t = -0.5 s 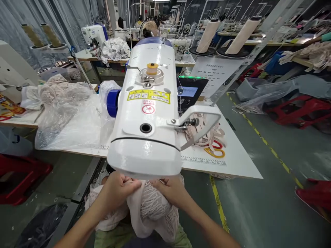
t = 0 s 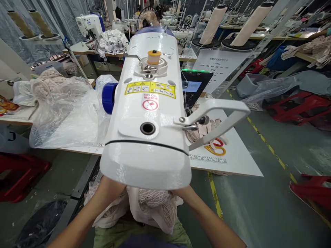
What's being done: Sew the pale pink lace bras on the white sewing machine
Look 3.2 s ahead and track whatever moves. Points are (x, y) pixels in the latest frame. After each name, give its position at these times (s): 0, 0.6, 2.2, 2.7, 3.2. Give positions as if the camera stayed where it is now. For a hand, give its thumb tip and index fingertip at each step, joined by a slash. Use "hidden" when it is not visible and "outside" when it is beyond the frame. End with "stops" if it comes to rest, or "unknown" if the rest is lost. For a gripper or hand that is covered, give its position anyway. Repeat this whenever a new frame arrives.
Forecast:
pale pink lace bra: (151, 205) (148, 201) (146, 196) (146, 198) (145, 191)
left hand: (127, 169)/(129, 174) (129, 168)/(126, 177) (119, 160)/(118, 172) unknown
right hand: (150, 170)/(156, 178) (159, 206)/(156, 210) (149, 174)/(153, 178) (150, 172)/(152, 166) (159, 183)/(152, 179)

